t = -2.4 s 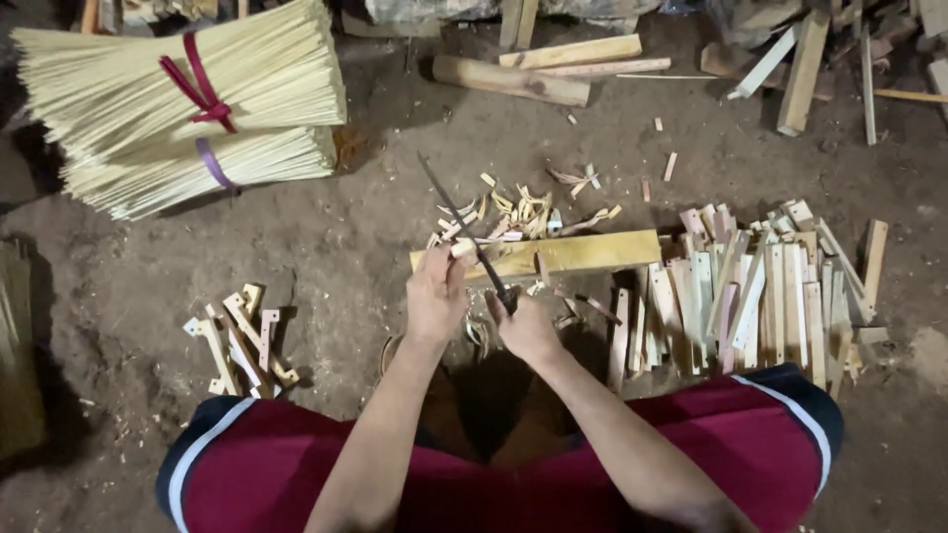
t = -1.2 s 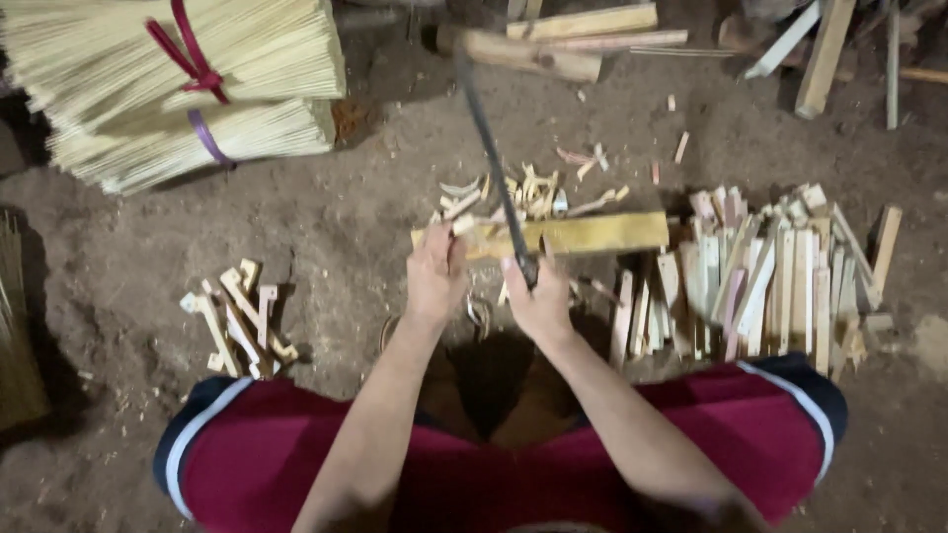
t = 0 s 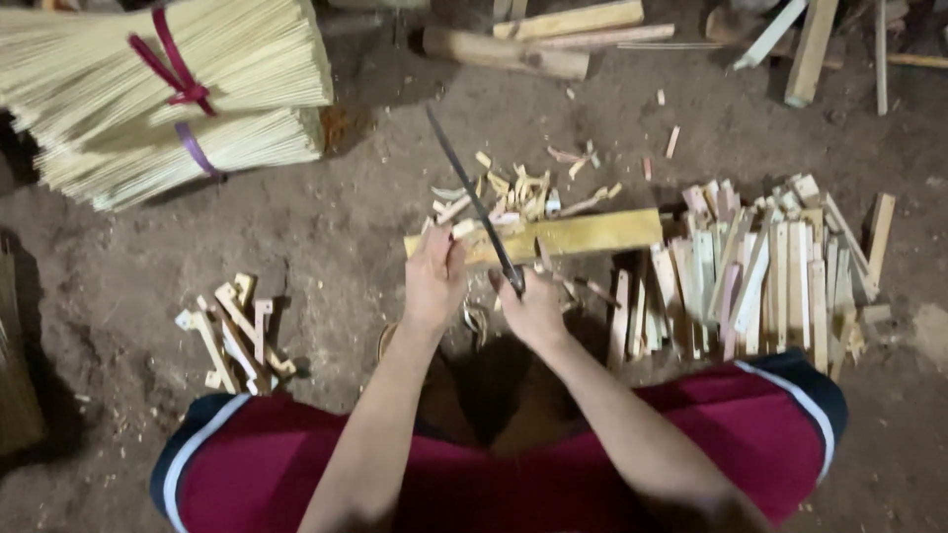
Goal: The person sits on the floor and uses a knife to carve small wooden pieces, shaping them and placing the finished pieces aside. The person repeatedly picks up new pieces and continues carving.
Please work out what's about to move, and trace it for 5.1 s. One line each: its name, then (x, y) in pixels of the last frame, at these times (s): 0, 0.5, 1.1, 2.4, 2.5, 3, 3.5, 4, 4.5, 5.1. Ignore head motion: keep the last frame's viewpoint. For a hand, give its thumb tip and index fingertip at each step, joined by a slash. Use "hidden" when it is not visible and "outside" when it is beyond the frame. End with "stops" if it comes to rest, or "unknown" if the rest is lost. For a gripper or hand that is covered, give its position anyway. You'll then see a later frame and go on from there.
long dark-bladed knife: (481, 215) (491, 201) (479, 224) (336, 233) (281, 254) (224, 312) (327, 266) (280, 256) (301, 217) (773, 214)
small notched wooden piece: (462, 235) (461, 232) (461, 232) (350, 287) (316, 305) (246, 337) hidden hidden hidden hidden
bunch of carved wooden pieces: (235, 336) (235, 336) (235, 336) (235, 336) (235, 336) (235, 336) (243, 331) (307, 276) (327, 280) (327, 280)
left hand: (456, 245)/(458, 228) (458, 241)/(454, 226) (456, 242)/(454, 230) (312, 296)/(310, 292) (273, 321)/(270, 320) (240, 370)/(249, 378) (279, 331)/(210, 349) (332, 290)/(291, 289) (292, 261)/(267, 259) (695, 313)/(675, 271)
right hand: (499, 277)/(506, 289) (498, 271)/(511, 289) (490, 278)/(506, 293) (375, 288)/(396, 277) (337, 302)/(347, 281) (229, 335)/(230, 306) (360, 306)/(373, 286) (311, 297)/(327, 284) (344, 278)/(361, 264) (721, 270)/(731, 280)

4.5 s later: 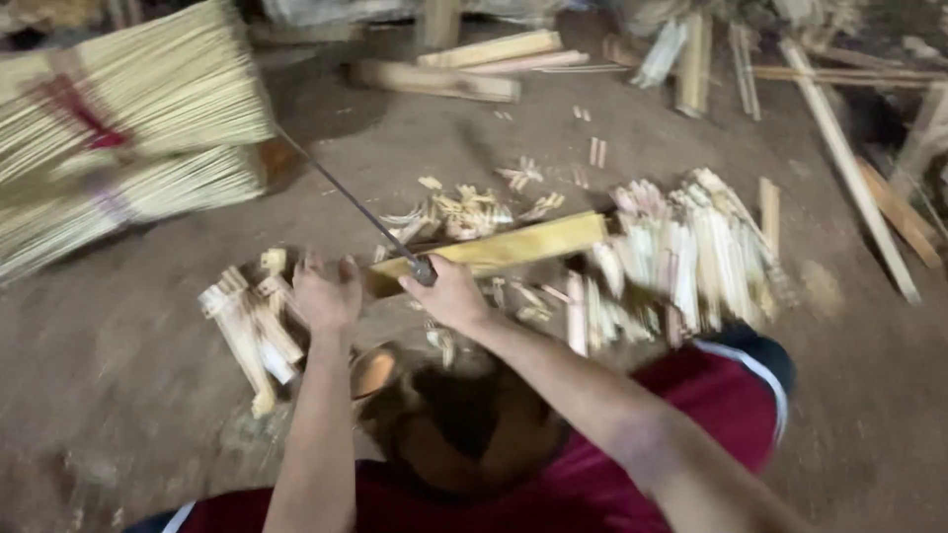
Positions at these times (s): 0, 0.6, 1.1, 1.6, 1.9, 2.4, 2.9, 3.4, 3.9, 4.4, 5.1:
long dark-bladed knife: (370, 218) (792, 267) (814, 295) (618, 253) (558, 247) (523, 254) (512, 242) (542, 262) (550, 261) (539, 263) (521, 236)
pale wooden slat with holes: hidden (757, 297) (790, 295) (582, 269) (521, 264) (507, 259) (504, 256) (512, 257) (507, 255) stops
left hand: (345, 259)/(320, 254) (729, 347)/(710, 308) (755, 384)/(753, 323) (583, 319)/(561, 294) (501, 300)/(495, 296) (506, 265)/(492, 264) (504, 263)/(488, 258) (501, 263)/(488, 256) (499, 261)/(485, 252) stops
right hand: (403, 279)/(416, 268) (742, 313)/(748, 324) (763, 318)/(761, 335) (588, 290)/(594, 314) (550, 308)/(562, 289) (534, 315)/(550, 333) (535, 307)/(546, 317) (545, 286)/(562, 303) (546, 287)/(564, 310) (541, 287)/(556, 300) (539, 297)/(547, 317)

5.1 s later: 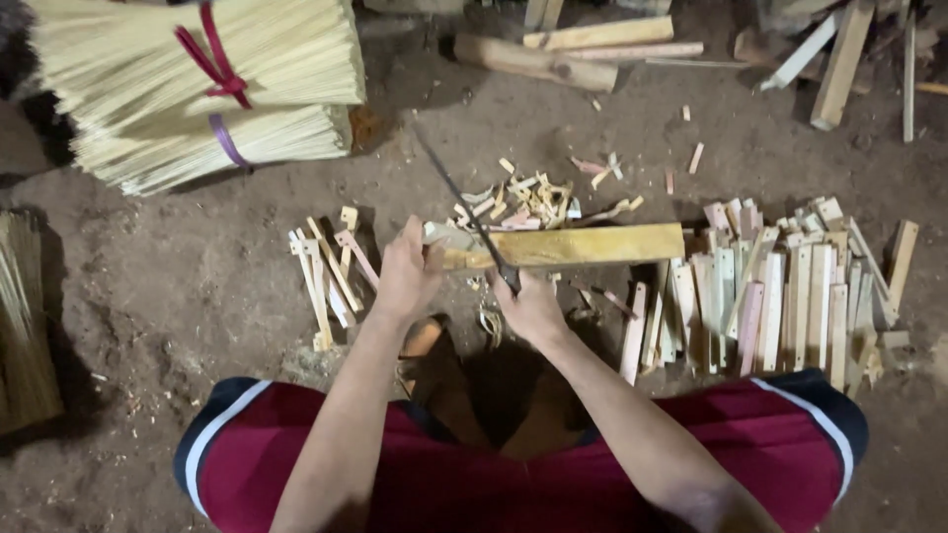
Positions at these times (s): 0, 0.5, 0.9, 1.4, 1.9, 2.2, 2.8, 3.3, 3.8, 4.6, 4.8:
long dark-bladed knife: (471, 218) (485, 245) (473, 229) (504, 233) (538, 240) (507, 236) (488, 241) (512, 182) (513, 201) (494, 234) (502, 220)
pale wooden slat with holes: (449, 237) (452, 239) (449, 239) (476, 274) (465, 241) (458, 247) (447, 247) (443, 245) (449, 241) stops
left hand: (446, 246)/(429, 230) (440, 247)/(424, 231) (451, 250)/(427, 231) (475, 283)/(460, 288) (478, 254)/(478, 239) (469, 250)/(467, 244) (454, 258)/(444, 263) (450, 248)/(443, 253) (458, 252)/(450, 254) (446, 248)/(439, 249) (456, 245)/(448, 249)
right hand: (493, 280)/(505, 299) (485, 282)/(501, 296) (487, 291)/(506, 310) (508, 269)/(495, 295) (526, 276)/(545, 271) (503, 285)/(518, 305) (493, 299)/(511, 307) (510, 267)/(521, 289) (509, 264)/(527, 293) (507, 283)/(510, 307) (504, 277)/(517, 291)

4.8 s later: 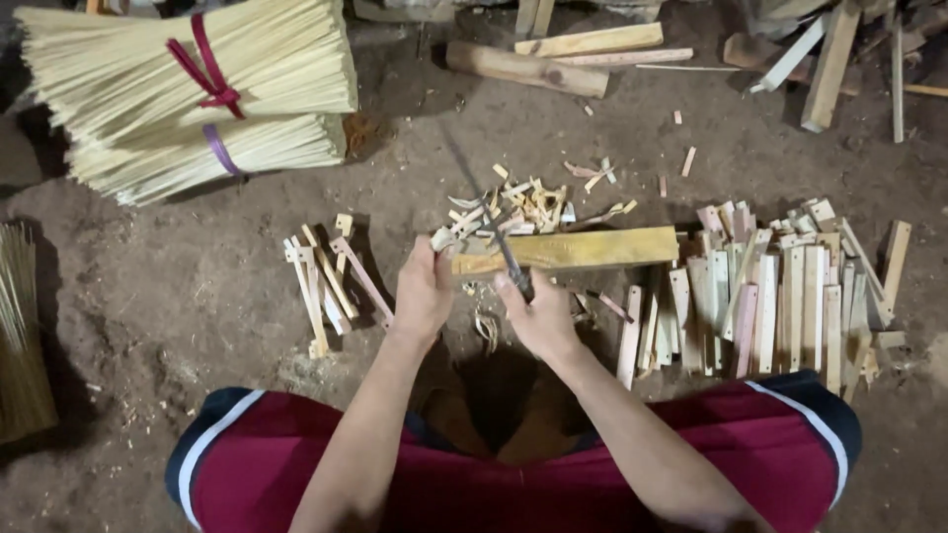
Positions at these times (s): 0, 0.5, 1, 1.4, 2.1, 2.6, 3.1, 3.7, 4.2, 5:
long dark-bladed knife: (493, 227) (472, 210) (480, 206) (467, 234) (490, 223) (479, 228) (475, 220) (466, 231) stops
pale wooden slat with holes: (443, 244) (453, 248) (458, 251) stops
left hand: (447, 253)/(440, 257) (454, 262)/(445, 261) (450, 271)/(443, 266) (466, 263)/(455, 265) (463, 260)/(453, 259) (461, 267)/(451, 265) (458, 263)/(447, 258) (456, 269)/(448, 257) (460, 266)/(449, 260) (454, 258)/(446, 251)
right hand: (497, 284)/(510, 298) (488, 289)/(506, 309) (489, 292)/(502, 304) (490, 308)/(502, 327) (498, 283)/(511, 301) (489, 293)/(504, 320) (482, 287)/(504, 316) (483, 296)/(499, 302) (477, 303)/(501, 326) (484, 292)/(502, 306)

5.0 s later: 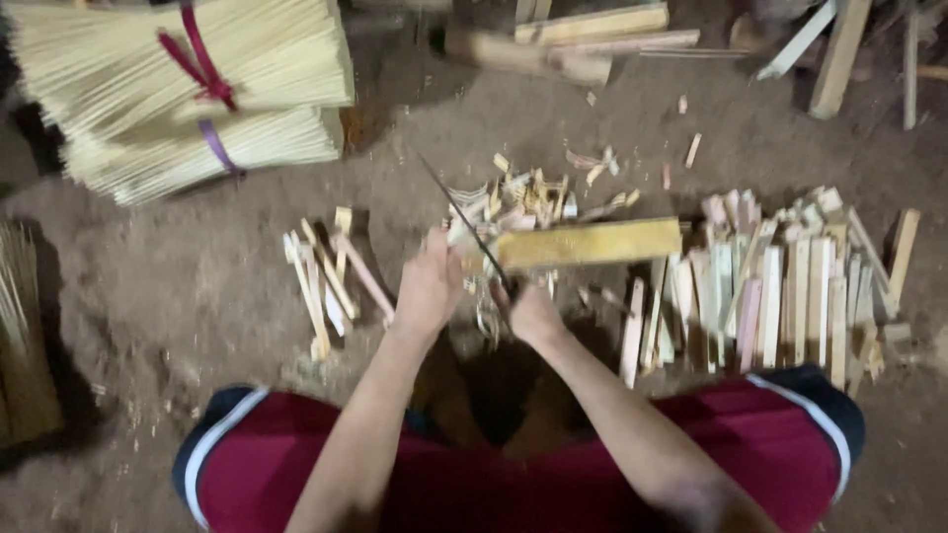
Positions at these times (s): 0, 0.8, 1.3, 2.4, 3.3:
long dark-bladed knife: (470, 231) (470, 227) (469, 235) (505, 220) (482, 201)
pale wooden slat with holes: (464, 241) (462, 244) (458, 247) (511, 307) (446, 253)
left hand: (455, 252)/(447, 245) (457, 254)/(447, 254) (460, 268)/(448, 247) (492, 318)/(498, 306) (450, 258)/(441, 270)

